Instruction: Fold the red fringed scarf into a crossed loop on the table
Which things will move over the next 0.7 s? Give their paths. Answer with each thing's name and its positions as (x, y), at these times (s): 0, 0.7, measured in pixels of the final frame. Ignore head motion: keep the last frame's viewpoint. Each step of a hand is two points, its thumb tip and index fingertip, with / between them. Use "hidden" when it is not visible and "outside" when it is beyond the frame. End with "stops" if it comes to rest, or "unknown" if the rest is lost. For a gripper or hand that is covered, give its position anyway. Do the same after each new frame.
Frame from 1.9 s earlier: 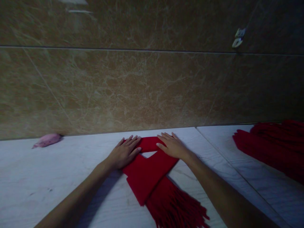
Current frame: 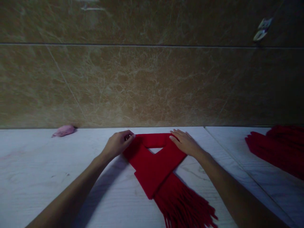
left hand: (135, 135)/(132, 140) (146, 167)/(133, 170)

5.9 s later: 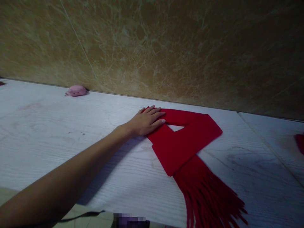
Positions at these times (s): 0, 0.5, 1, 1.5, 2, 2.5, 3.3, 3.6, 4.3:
red fringed scarf: (183, 149) (183, 149) (183, 149) (183, 149) (180, 149) (178, 150) (180, 151) (180, 158) (177, 156)
left hand: (165, 120)/(165, 113) (165, 121)/(165, 114) (164, 121)/(165, 114) (165, 121)/(165, 114) (165, 122)/(165, 114) (153, 106)/(147, 105) (156, 101)/(153, 106) (154, 101)/(146, 113) (149, 105)/(141, 113)

